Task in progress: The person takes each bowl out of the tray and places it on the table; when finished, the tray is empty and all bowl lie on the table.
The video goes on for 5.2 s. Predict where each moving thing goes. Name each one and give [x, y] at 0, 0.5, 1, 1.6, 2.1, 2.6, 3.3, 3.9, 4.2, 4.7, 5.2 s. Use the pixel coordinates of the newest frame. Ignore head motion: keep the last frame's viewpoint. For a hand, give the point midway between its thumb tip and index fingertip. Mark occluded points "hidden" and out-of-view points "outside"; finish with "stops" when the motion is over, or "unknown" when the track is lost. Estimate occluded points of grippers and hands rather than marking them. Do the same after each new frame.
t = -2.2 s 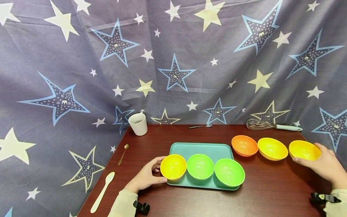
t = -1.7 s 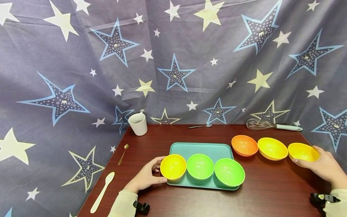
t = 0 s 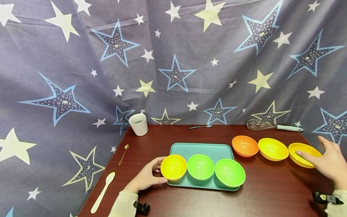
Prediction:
right hand: [307, 143] [294, 136] [267, 139] [240, 149] [231, 157] [225, 162] [224, 165] [222, 167] [221, 169] stops

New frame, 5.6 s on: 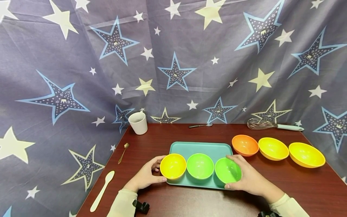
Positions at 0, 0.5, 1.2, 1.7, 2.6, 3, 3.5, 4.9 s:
green bowl: [228, 171] [232, 169] [243, 168] [249, 168] [249, 170] stops
right hand: [221, 169] [224, 167] [236, 167] [241, 166] [242, 168] [241, 167] [241, 167] [230, 151]

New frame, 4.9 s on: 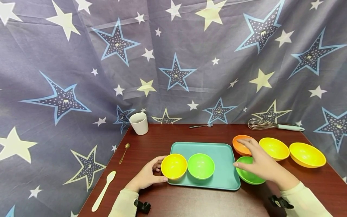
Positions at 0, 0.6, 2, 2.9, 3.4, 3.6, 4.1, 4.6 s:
right hand: [231, 151] [217, 147] [201, 153] [197, 160] [195, 163] [195, 164] [195, 165] [196, 163]

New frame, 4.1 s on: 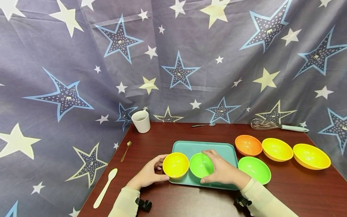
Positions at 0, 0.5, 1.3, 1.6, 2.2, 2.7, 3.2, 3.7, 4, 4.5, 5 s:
green bowl: [202, 165] [203, 163] [211, 155] [217, 153] [230, 153] [246, 154] [260, 156] [275, 158] [281, 160] [289, 165] [292, 170]
right hand: [197, 165] [198, 162] [205, 154] [211, 152] [224, 152] [238, 153] [252, 154] [268, 156] [273, 157] [282, 161] [284, 166]

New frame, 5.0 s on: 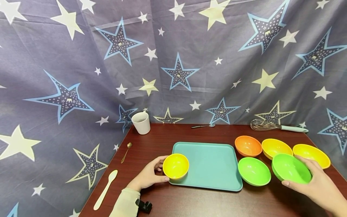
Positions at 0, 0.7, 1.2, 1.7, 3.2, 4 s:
right hand: [284, 166] [284, 168] [283, 170] [283, 170] [287, 163] [267, 145]

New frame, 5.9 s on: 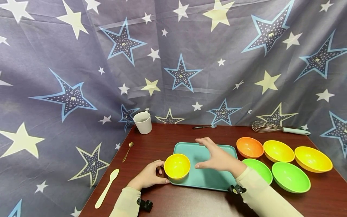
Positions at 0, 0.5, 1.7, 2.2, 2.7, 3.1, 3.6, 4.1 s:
yellow bowl: [177, 166] [177, 166] [176, 166] [177, 166] [179, 163] [183, 160] [191, 156] [201, 152]
right hand: [192, 152] [180, 158] [173, 165] [174, 164] [176, 162] [180, 159] [188, 155] [197, 151]

